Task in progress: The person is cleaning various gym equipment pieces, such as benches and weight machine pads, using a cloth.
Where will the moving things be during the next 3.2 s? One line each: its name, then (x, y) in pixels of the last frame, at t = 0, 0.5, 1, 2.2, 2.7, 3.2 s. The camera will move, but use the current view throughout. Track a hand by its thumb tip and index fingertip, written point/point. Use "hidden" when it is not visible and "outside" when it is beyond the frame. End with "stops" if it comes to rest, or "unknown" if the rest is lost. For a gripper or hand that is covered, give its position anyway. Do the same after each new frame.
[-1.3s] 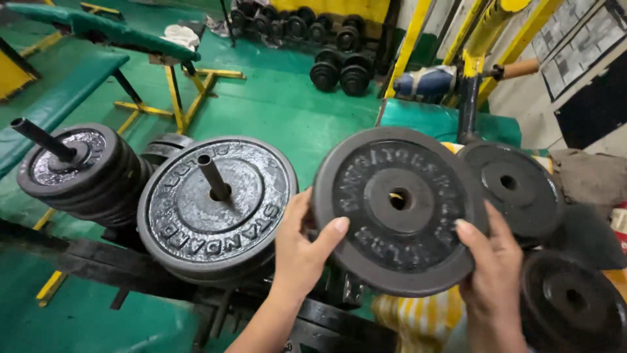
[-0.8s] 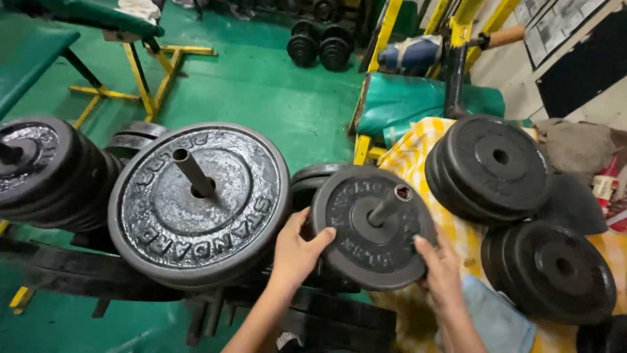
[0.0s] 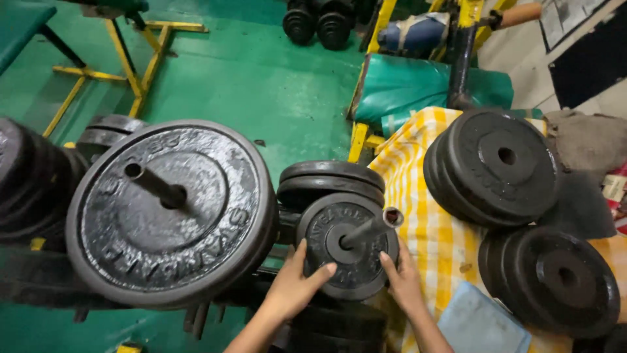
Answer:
small glossy black weight plate: (567, 277) (567, 277) (567, 277) (559, 274) (554, 275) (531, 306)
left hand: (331, 265)/(304, 238) (392, 339)/(380, 319) (525, 272)/(509, 244) (523, 261)/(498, 226) (522, 259)/(505, 228) (488, 277)/(478, 254)
right hand: (384, 254)/(394, 234) (387, 274)/(400, 260) (605, 333)/(604, 323) (584, 301)/(580, 294) (582, 303)/(580, 291) (558, 339)/(566, 319)

